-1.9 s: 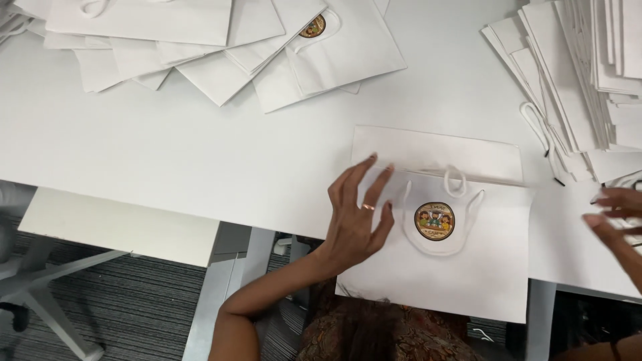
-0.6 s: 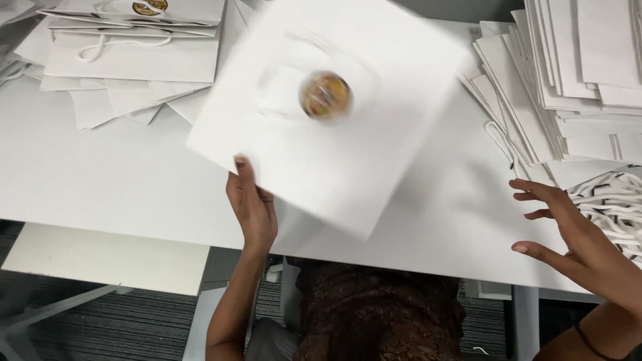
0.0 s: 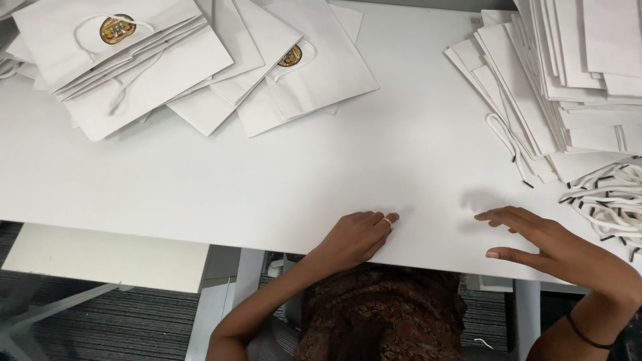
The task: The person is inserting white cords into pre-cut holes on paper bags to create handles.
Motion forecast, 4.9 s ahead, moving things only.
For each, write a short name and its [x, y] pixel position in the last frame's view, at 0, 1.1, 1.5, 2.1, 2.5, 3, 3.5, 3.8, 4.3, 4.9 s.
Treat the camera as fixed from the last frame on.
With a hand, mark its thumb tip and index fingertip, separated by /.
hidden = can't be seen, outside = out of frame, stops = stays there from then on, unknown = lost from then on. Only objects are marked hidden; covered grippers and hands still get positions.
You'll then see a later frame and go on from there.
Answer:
white paper bag with round logo: [615, 36] [615, 36] [569, 41] [400, 186] [401, 196] [412, 229] [412, 227] [407, 225] stops
white cord with black tips: [507, 140] [507, 140] [507, 140] [507, 140] [507, 140] [508, 130] [479, 124] [421, 159] [413, 210] [403, 244]
left hand: [387, 231]/[391, 217] [389, 229]/[395, 208] [393, 231]/[400, 224] [388, 222]/[361, 178] [357, 223]/[356, 169] [327, 214]/[373, 178] [374, 213]/[387, 187] [372, 215]/[386, 186] [390, 224]/[384, 183] [388, 224]/[383, 192]

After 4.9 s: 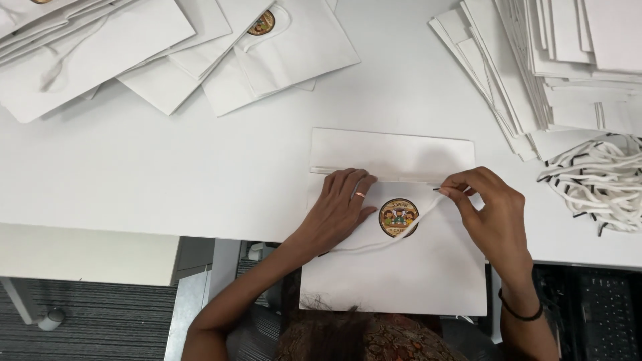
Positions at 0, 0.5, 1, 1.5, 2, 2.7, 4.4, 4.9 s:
white paper bag with round logo: [394, 221] [392, 218] [395, 217] [400, 218] [399, 221] [393, 204] [398, 220] [403, 208]
white cord with black tips: [393, 239] [392, 241] [396, 242] [401, 250] [403, 249] [400, 233] hidden hidden
left hand: [374, 212]/[368, 179] [361, 199]/[366, 178] [354, 205]/[367, 190] [356, 215]/[368, 199] [358, 214]/[372, 199] [353, 188]/[359, 180] [352, 179]/[350, 178] [360, 181]/[359, 179]
right hand: [444, 191]/[447, 185] [439, 193]/[443, 181] [437, 196]/[449, 179] [441, 206]/[437, 192] [448, 189]/[442, 180] [436, 189]/[450, 186] unknown

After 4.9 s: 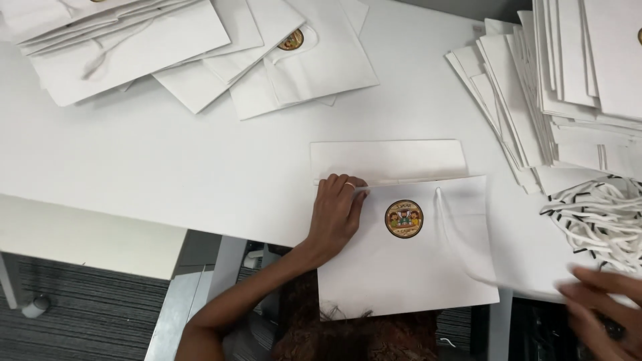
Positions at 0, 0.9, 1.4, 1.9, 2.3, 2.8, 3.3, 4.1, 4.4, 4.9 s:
white paper bag with round logo: [401, 227] [398, 230] [401, 222] [401, 221] [400, 233] [402, 232] [409, 234] [408, 246] stops
white cord with black tips: hidden [432, 214] [444, 207] [442, 213] [415, 271] [420, 279] [388, 234] [412, 278] stops
left hand: [362, 202]/[361, 200] [361, 208]/[366, 201] [364, 218]/[370, 200] [366, 230]/[375, 212] [375, 237]/[384, 224] [379, 247]/[384, 239] [374, 242]/[381, 235] [373, 230]/[376, 217] [368, 223]/[373, 214] [369, 223]/[373, 214]

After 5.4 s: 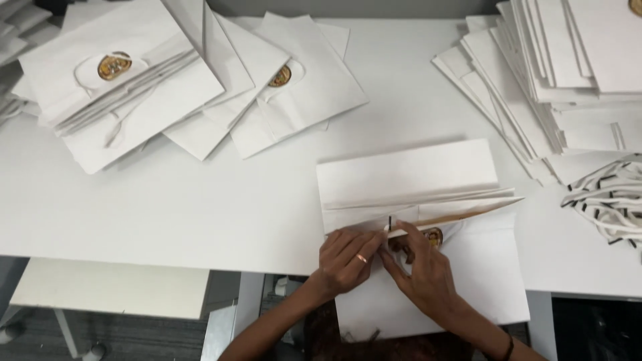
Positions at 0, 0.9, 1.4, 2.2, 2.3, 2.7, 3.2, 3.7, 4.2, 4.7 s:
white paper bag with round logo: [421, 239] [413, 258] [414, 262] [414, 259] [411, 254] [415, 252] [425, 255] [418, 252] stops
white cord with black tips: [446, 236] [393, 279] stops
white cord with black tips: hidden hidden [613, 175] [547, 106] [534, 130] [427, 201] [384, 219] [384, 222] stops
left hand: [374, 240]/[380, 233] [380, 233]/[371, 211] [377, 238]/[379, 218] [381, 244]/[386, 220] [378, 246]/[387, 224] [378, 258]/[391, 244] [390, 259]/[399, 253] stops
right hand: [385, 253]/[403, 223] [565, 214]/[562, 195] [588, 181]/[594, 177] [593, 96]/[595, 93] [586, 97]/[582, 100] [437, 187]/[444, 175] [391, 224]/[388, 203] [401, 227]/[388, 225] [403, 234]/[390, 228] [403, 247]/[388, 234]

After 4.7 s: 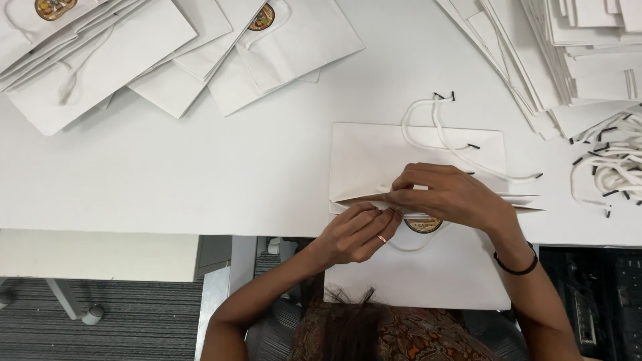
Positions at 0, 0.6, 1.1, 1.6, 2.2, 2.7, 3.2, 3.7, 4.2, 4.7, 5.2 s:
white paper bag with round logo: [419, 215] [409, 214] [400, 208] [400, 222] [400, 222] [396, 220] [393, 216] [393, 215] stops
white cord with black tips: [384, 189] [391, 203] [377, 194] [482, 162] [456, 170] [416, 186] [413, 183] [417, 180] [411, 174] [406, 178] [403, 177]
left hand: [389, 220]/[397, 215] [386, 222]/[391, 214] [378, 224]/[382, 214] [400, 232]/[409, 211] [391, 227]/[417, 213] [406, 247]/[410, 233] [403, 238]/[410, 233] [404, 236]/[412, 228] [408, 243]/[409, 237] [408, 239]/[408, 234] [396, 224]/[404, 215]
right hand: [403, 210]/[388, 196] [386, 202]/[392, 192] [382, 192]/[381, 192] [597, 101]/[576, 133] [535, 154]/[527, 144] [448, 204]/[450, 202] [460, 207]/[452, 202] [452, 207]/[446, 193] [471, 202]/[457, 197] [470, 209]/[457, 206] [475, 177]/[471, 172]

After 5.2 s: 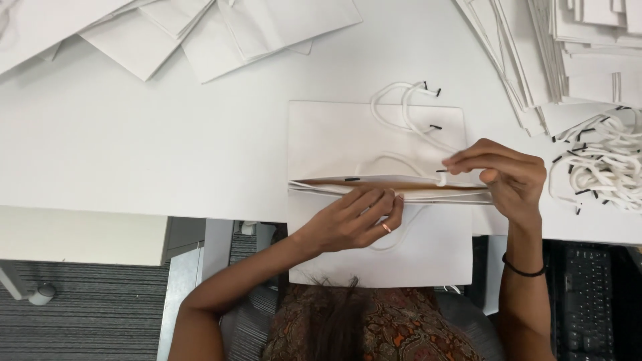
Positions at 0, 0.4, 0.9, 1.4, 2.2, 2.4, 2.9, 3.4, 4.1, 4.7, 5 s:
white paper bag with round logo: [380, 195] [387, 196] [387, 197] [388, 191] [394, 196] [394, 196] [405, 197] [368, 205] outside stops
white cord with black tips: [396, 157] [396, 157] [396, 157] [403, 167] [404, 126] stops
white cord with black tips: [374, 105] [380, 105] [499, 125] [529, 116] stops
white cord with black tips: [426, 138] [419, 125] [555, 121] [565, 121] stops
left hand: [386, 208]/[396, 200] [396, 225]/[403, 215] [394, 214]/[406, 203] [396, 228]/[400, 221] [354, 197]/[365, 188] [290, 124]/[285, 121] [329, 149]/[307, 146] [295, 155]/[293, 118] [126, 86]/[108, 50] [209, 100]/[222, 81] [370, 194]/[378, 190]
right hand: [472, 164]/[468, 158] [453, 156]/[437, 146] [574, 138]/[569, 134] [453, 200]/[438, 191] [469, 210]/[464, 201] [474, 290]/[453, 272] [471, 206]/[498, 188] [478, 171]/[480, 146] [490, 139]/[511, 122] [489, 141]/[507, 121] [605, 71]/[632, 54]

